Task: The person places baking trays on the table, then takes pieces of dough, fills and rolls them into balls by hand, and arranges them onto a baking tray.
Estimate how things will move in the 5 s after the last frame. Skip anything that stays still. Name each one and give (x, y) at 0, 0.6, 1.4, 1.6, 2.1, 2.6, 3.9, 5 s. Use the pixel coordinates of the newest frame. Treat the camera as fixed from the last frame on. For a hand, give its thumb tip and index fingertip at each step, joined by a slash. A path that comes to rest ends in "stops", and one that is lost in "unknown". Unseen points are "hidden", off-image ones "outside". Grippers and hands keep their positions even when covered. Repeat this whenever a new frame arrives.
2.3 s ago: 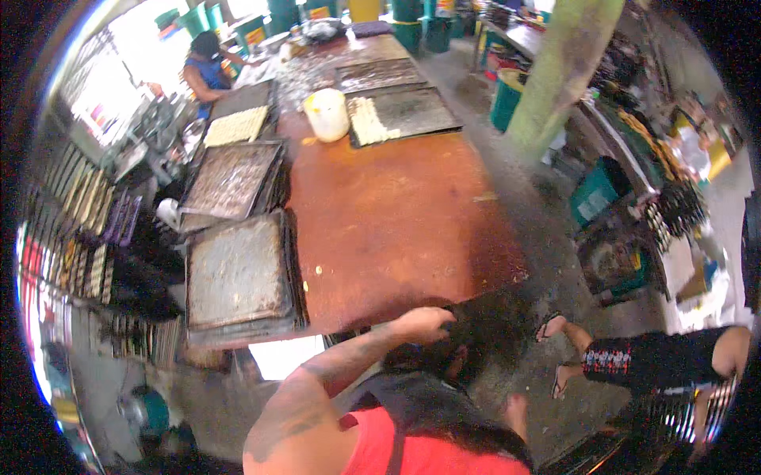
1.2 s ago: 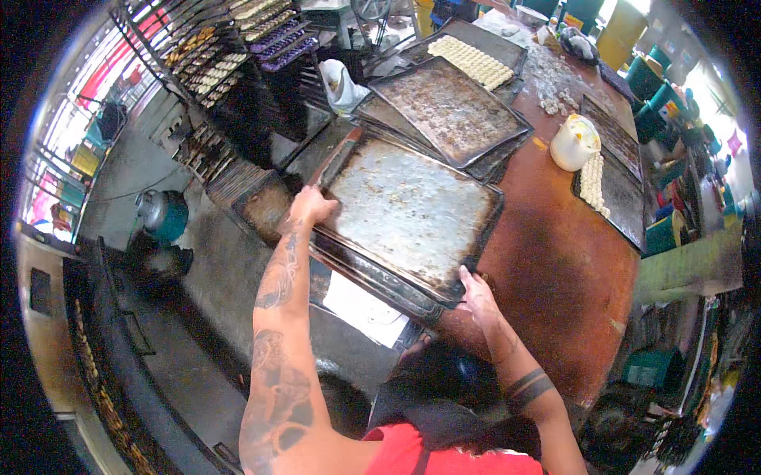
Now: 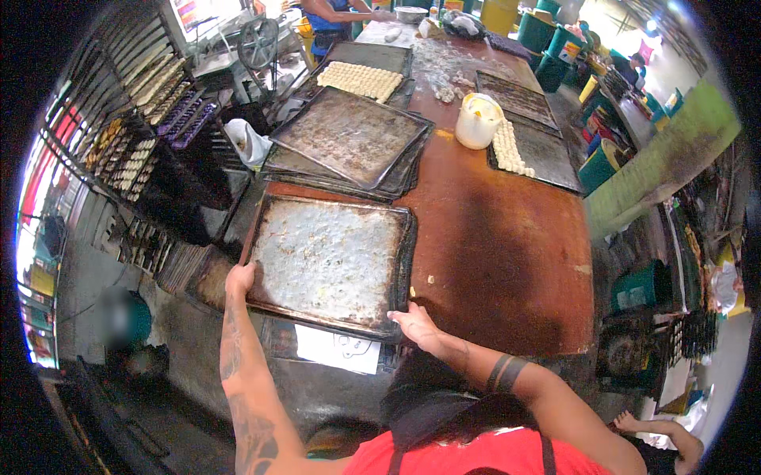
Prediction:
stack of empty metal baking trays: (329, 261) (389, 299) (565, 306) (557, 295) (591, 240) (597, 155) (520, 86) (508, 104)
left hand: (252, 265)/(244, 272) (292, 325)/(297, 329) (493, 327)/(488, 329) (483, 320)/(478, 323) (546, 293)/(543, 293) (583, 183)/(571, 188) (528, 109)/(514, 114) (543, 156)/(538, 159)
right hand: (386, 314)/(402, 310) (464, 326)/(473, 321) (611, 330)/(605, 327) (607, 314)/(599, 314) (632, 246)/(624, 242) (627, 163)/(620, 161) (539, 71)/(533, 71) (511, 64)/(505, 62)

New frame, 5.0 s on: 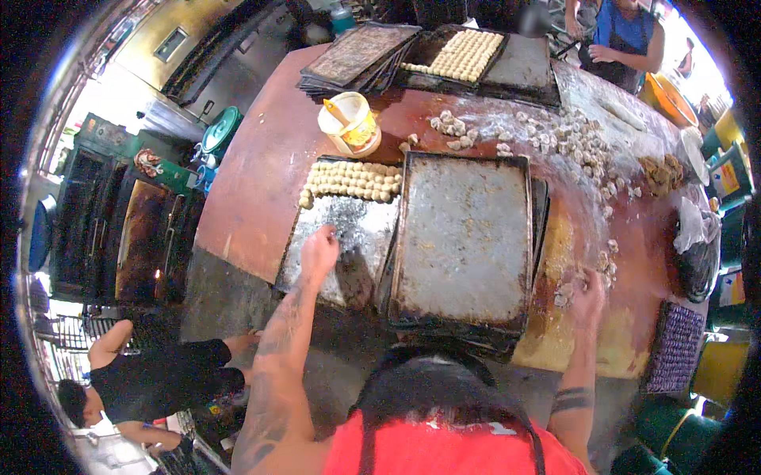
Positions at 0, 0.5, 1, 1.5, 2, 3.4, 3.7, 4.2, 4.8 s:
stack of empty metal baking trays: (464, 241) (459, 242) (400, 301) (400, 301) (400, 301) (471, 245) stops
dough ball: hidden (320, 204) (359, 210) (455, 228) (457, 250) (477, 329) stops
dough ball: hidden hidden hidden hidden hidden hidden hidden (305, 189) (409, 254)
left hand: (332, 240)/(330, 232) (331, 212)/(328, 208) (415, 251)/(423, 240) (452, 236)/(454, 224) (458, 247)/(468, 228) (405, 256)/(391, 231) (388, 246)/(378, 228) (307, 193)/(303, 188) (416, 251)/(422, 241)
right hand: (576, 282)/(581, 270) (524, 308)/(522, 315) (419, 261)/(414, 246) (467, 225)/(469, 216) (445, 255)/(452, 224) (519, 309)/(533, 298) (563, 291)/(571, 279) (594, 334)/(591, 331) (419, 259)/(420, 244)

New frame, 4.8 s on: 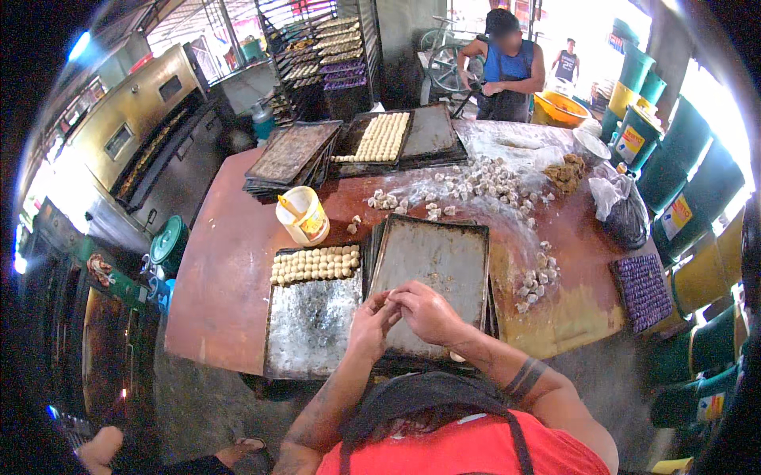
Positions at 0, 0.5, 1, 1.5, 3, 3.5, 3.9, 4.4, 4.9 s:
dough ball: (390, 303) (424, 273) (426, 282) (430, 272) (479, 322) stops
dough ball: hidden hidden hidden hidden (341, 264) (411, 292) (425, 280) (423, 273) (451, 277)
left hand: (394, 301)/(395, 294) (416, 284)/(411, 275) (426, 283)/(427, 272) (434, 278)/(432, 269) (350, 273)/(350, 267) (411, 295)/(410, 286) (413, 282)/(412, 274) (424, 272)/(422, 265) (457, 285)/(453, 272)
right hand: (399, 304)/(396, 291) (424, 271)/(423, 266) (421, 292)/(420, 265) (436, 287)/(442, 265) (536, 305)/(531, 311) (418, 299)/(411, 287) (419, 286)/(419, 279) (430, 284)/(429, 264) (453, 295)/(457, 281)

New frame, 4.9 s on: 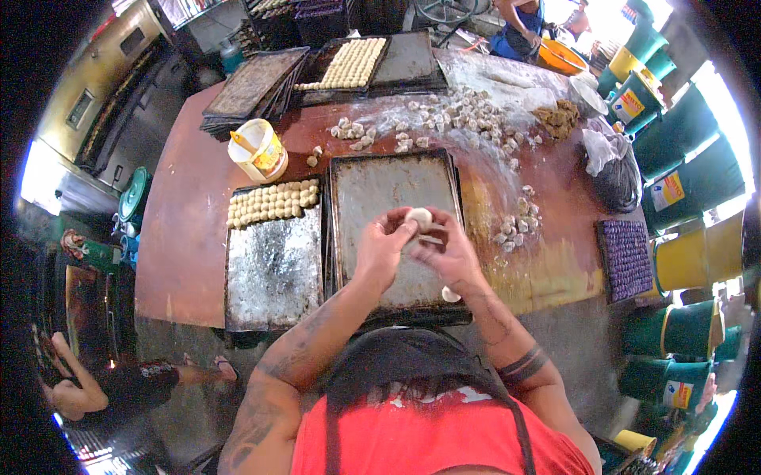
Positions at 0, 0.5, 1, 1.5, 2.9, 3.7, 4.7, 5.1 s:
baking tray with rows of dough pieces: (275, 254) (275, 254) (275, 254) (275, 254) (275, 254) (275, 254) (244, 273) (240, 256)
dough ball: (419, 218) (446, 250) stops
dough ball: hidden hidden (294, 201) (368, 226) (445, 230) hidden (447, 231) (447, 231)
floured lump of filling: hidden hidden (510, 231) (401, 224) hidden hidden hidden hidden
left hand: (423, 230)/(420, 213) (403, 250)/(401, 222) (304, 211)/(303, 208) (359, 225)/(356, 214) (439, 236)/(441, 223) (322, 299)/(315, 291) (198, 357)/(195, 358) (211, 331)/(212, 322)
right hand: (418, 241)/(424, 225) (443, 262)/(446, 247) (508, 241)/(508, 232) (412, 237)/(413, 227) (421, 236)/(432, 222) (438, 245)/(437, 226) (377, 255)/(377, 254) (372, 267)/(370, 261)

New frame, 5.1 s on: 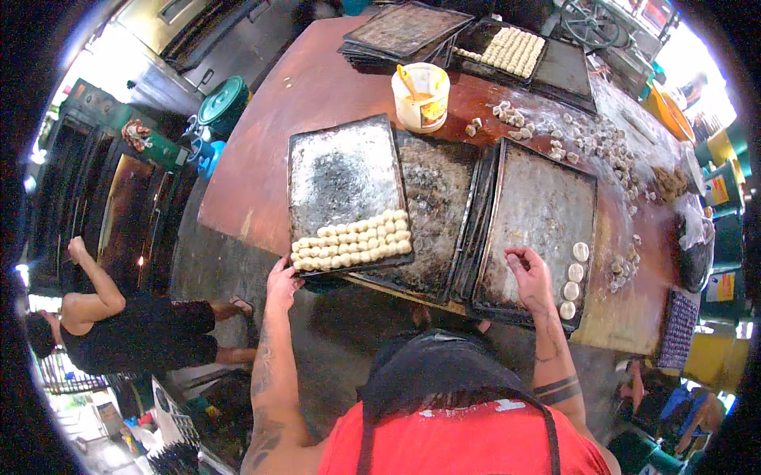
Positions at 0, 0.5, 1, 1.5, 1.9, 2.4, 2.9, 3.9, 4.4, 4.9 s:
baking tray with rows of dough pieces: (348, 196) (358, 227) (397, 215) stops
dough ball: hidden hidden hidden (458, 234) (572, 231) (601, 239) (608, 266) (587, 232) stops
dough ball: hidden hidden hidden hidden hidden hidden hidden hidden (432, 259) (546, 238)
left hand: (289, 265)/(291, 255) (290, 298)/(287, 277) (366, 277)/(362, 267) (451, 235)/(447, 229) (555, 231)/(551, 219) (581, 232)/(580, 226) (589, 249)/(586, 243) (527, 272)/(519, 249) (434, 270)/(432, 264) (530, 237)/(526, 222)
right hand: (512, 260)/(509, 253) (545, 268)/(545, 262) (613, 260)/(616, 254) (605, 261)/(603, 258) (560, 242)/(565, 226) (593, 235)/(592, 226) (582, 263)/(599, 238) (572, 246)/(577, 227) (626, 273)/(624, 271) (553, 243)/(555, 230)

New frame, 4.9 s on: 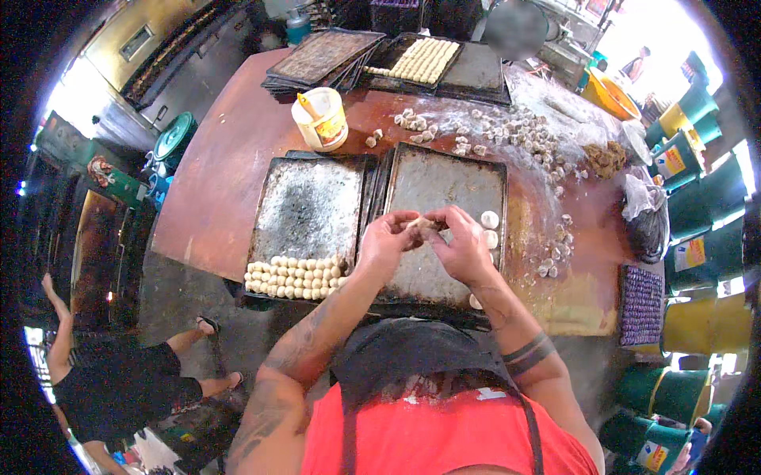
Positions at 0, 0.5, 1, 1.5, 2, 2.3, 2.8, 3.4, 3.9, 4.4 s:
dough ball: (422, 224) (457, 205) (457, 206) (469, 229) (487, 201) stops
dough ball: hidden hidden hidden hidden hidden hidden (350, 246) (456, 226) (461, 213) (474, 243)
left hand: (415, 228)/(414, 216) (443, 207)/(445, 192) (460, 213)/(461, 200) (463, 242)/(457, 226) (416, 274)/(407, 253) (334, 270)/(329, 262) (357, 247)/(356, 241) (454, 220)/(454, 209) (472, 213)/(470, 203) (481, 236)/(479, 233)
right hand: (436, 229)/(436, 216) (450, 213)/(452, 204) (454, 226)/(457, 196) (465, 243)/(471, 228) (475, 220)/(483, 195) (552, 225)/(558, 220) (556, 237)/(557, 227) (455, 234)/(460, 218) (482, 219)/(481, 205) (464, 246)/(473, 229)

